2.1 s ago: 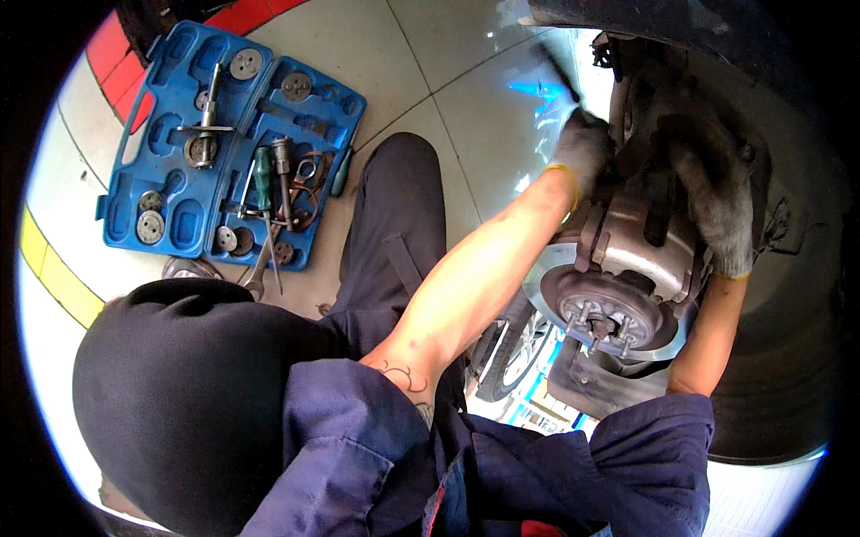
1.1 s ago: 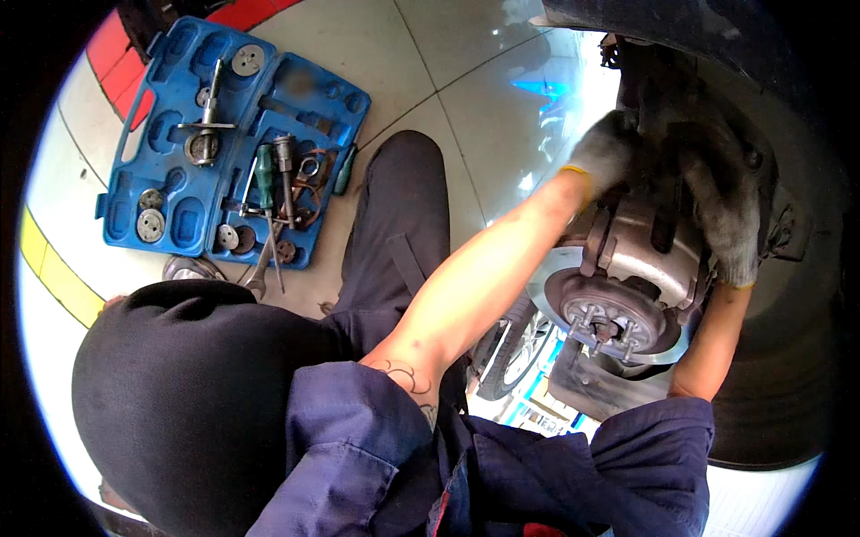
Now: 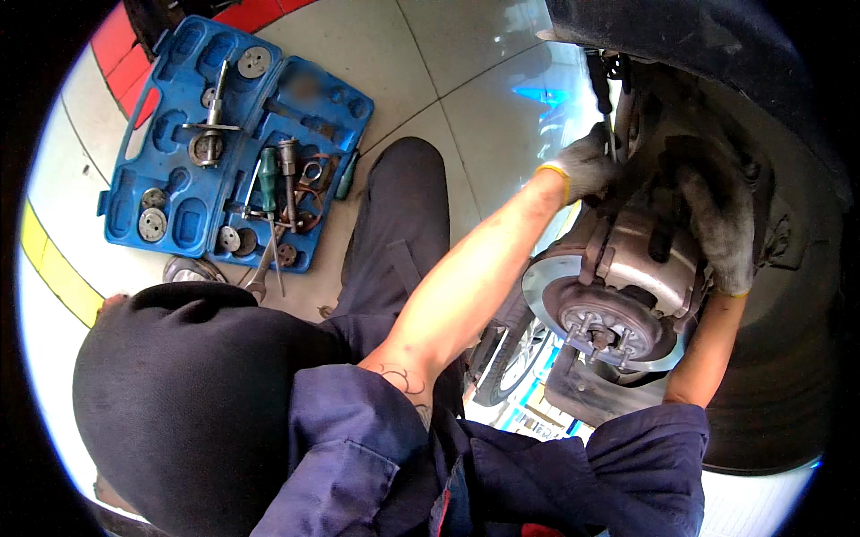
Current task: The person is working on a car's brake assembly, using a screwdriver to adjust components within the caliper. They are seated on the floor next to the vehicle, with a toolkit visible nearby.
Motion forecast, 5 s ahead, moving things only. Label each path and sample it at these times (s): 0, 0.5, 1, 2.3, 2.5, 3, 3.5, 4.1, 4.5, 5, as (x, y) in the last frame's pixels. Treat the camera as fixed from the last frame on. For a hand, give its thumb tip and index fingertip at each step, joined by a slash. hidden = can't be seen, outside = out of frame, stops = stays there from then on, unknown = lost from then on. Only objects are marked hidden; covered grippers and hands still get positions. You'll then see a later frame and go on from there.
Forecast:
ratchet wrench with black handle: (605, 107) (562, 125) (587, 77) (749, 200) (747, 196) (730, 193) (718, 163) (711, 196) (705, 183) (699, 192)
left hand: (630, 174)/(622, 153) (609, 192)/(625, 179) (623, 147)/(618, 120) (711, 235)/(711, 203) (716, 235)/(713, 206) (711, 236)/(705, 203) (716, 242)/(703, 208) (708, 242)/(696, 206) (714, 240)/(703, 200) (706, 250)/(685, 229)
right hand: (689, 172)/(682, 149) (682, 172)/(677, 149) (696, 183)/(711, 145) (735, 211)/(745, 196) (742, 201)/(748, 183) (731, 205)/(740, 178) (716, 179)/(722, 156) (733, 195)/(723, 165) (707, 170)/(712, 145) (694, 189)/(698, 150)

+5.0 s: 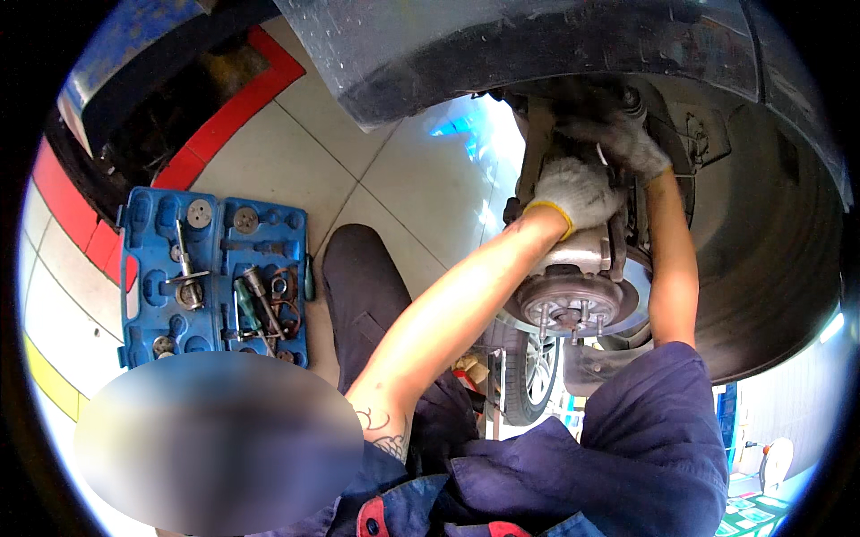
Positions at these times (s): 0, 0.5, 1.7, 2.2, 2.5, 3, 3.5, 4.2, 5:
ratchet wrench with black handle: (597, 142) (559, 119) (571, 116) (643, 133) (649, 137) (613, 115) (627, 116) (586, 113) (557, 109)
left hand: (623, 189)/(598, 182) (637, 233)/(613, 213) (622, 247)/(624, 215) (613, 254)/(618, 219) (614, 240)/(604, 204) (619, 221)/(600, 191) (608, 219)/(591, 196) (615, 215)/(591, 200) (614, 213)/(592, 192)
right hand: (589, 143)/(578, 106) (579, 149)/(563, 130) (588, 143)/(569, 134) (619, 138)/(595, 140) (615, 130)/(595, 127) (608, 153)/(587, 128) (605, 135)/(583, 126) (593, 151)/(586, 125) (578, 152)/(567, 125)

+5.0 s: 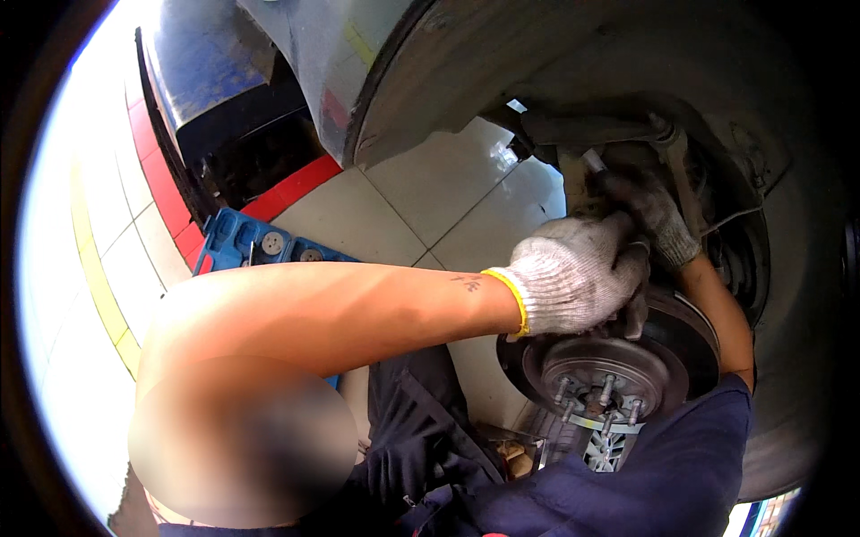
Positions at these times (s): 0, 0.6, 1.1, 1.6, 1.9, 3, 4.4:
ratchet wrench with black handle: (591, 158) (694, 158) (618, 144) (677, 148) (615, 143) (615, 147) (623, 145)
right hand: (618, 203)/(608, 176) (662, 166)/(638, 157) (623, 175)/(604, 166) (653, 163)/(625, 156) (622, 170)/(604, 168) (622, 172)/(612, 167) (629, 181)/(615, 165)

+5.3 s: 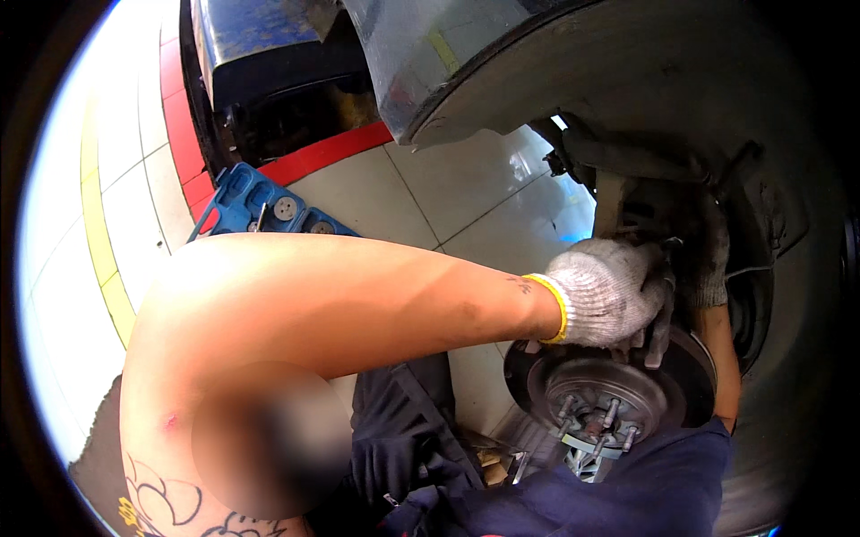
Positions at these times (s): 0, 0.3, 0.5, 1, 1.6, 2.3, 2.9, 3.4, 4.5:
ratchet wrench with black handle: (719, 185) (633, 185) (714, 182) (692, 181) (665, 168) (731, 227) (739, 241) (741, 222) hidden
left hand: (658, 280)/(650, 260) (660, 278)/(654, 260) (652, 275)/(645, 255) (650, 272)/(642, 264) (645, 278)/(647, 262) (639, 280)/(637, 262) (652, 296)/(653, 282) (584, 317)/(595, 294) (359, 345)/(366, 336)
right hand: (700, 203)/(671, 178) (661, 206)/(653, 185) (685, 185)/(674, 168) (662, 207)/(652, 195) (667, 201)/(652, 188) (707, 201)/(678, 186) (714, 228)/(689, 209) (701, 204)/(675, 192) (692, 224)/(678, 222)

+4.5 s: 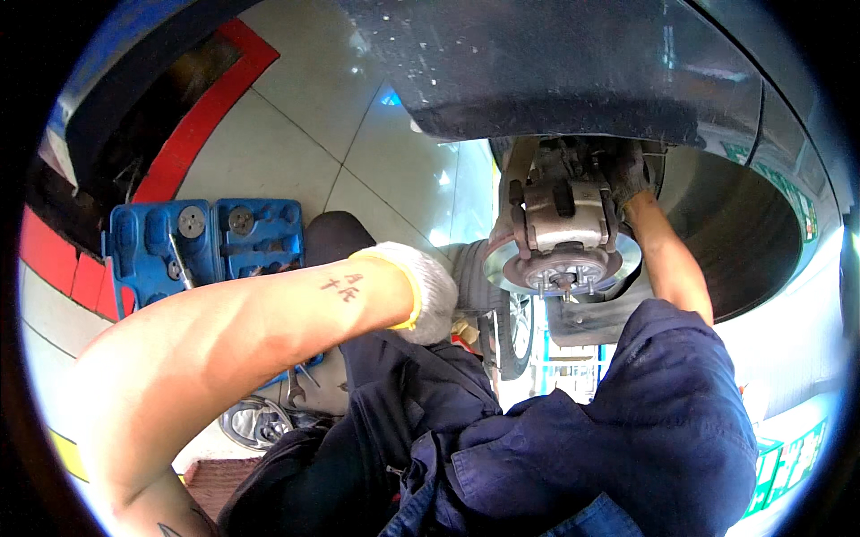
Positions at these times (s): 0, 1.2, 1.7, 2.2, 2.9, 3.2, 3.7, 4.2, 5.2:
ratchet wrench with black handle: hidden hidden hidden hidden (681, 323) (401, 247) hidden hidden hidden
left hand: (431, 321)/(413, 307) (697, 330)/(684, 305) (604, 187)/(589, 178) (554, 188)/(554, 179) (651, 259)/(641, 236) (364, 278)/(348, 254) (267, 284)/(256, 285) (430, 208)/(419, 187) (615, 196)/(586, 193)
right hand: (609, 128)/(593, 121) (606, 156)/(599, 142) (589, 158)/(579, 144) (586, 155)/(580, 136) (666, 307)/(672, 280) (398, 271)/(378, 254) (302, 267)/(305, 255) (304, 248)/(312, 232) (661, 285)/(660, 266)

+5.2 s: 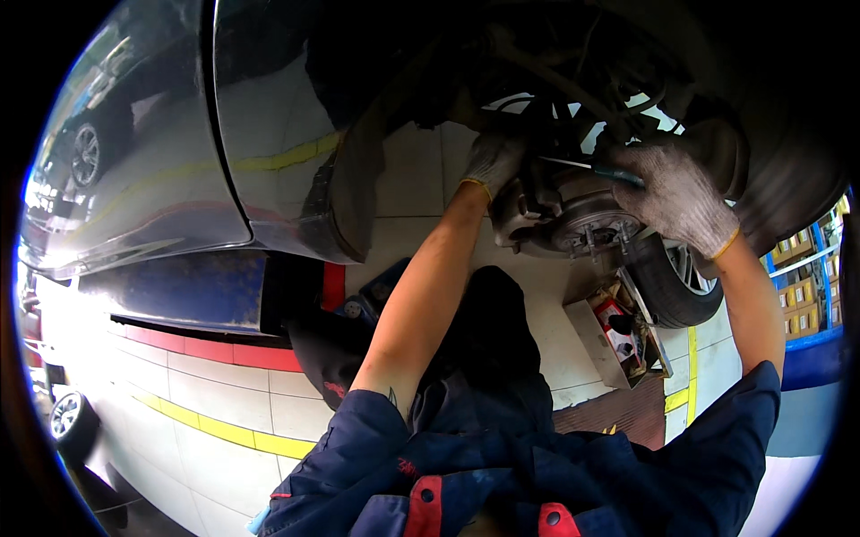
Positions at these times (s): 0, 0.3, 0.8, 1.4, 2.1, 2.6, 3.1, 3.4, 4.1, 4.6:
long green-handled screwdriver: (595, 169) (575, 157) (572, 167) (594, 144) (574, 151) (569, 163) (569, 151) (577, 131) (578, 138) (577, 124)
left hand: (533, 124)/(531, 131) (528, 127)/(528, 126) (529, 127)/(529, 121) (532, 128)/(536, 127) (527, 126)/(527, 126) (527, 135)/(527, 129) (537, 122)/(536, 122) (545, 121)/(544, 117) (536, 130)/(532, 126) (533, 131)/(534, 112)
right hand: (622, 188)/(619, 160) (609, 172)/(602, 142) (608, 197)/(597, 167) (619, 158)/(605, 135) (610, 161)/(599, 134) (609, 179)/(600, 155) (604, 144)/(586, 126) (628, 123)/(602, 106) (610, 127)/(588, 110) (616, 121)/(601, 107)

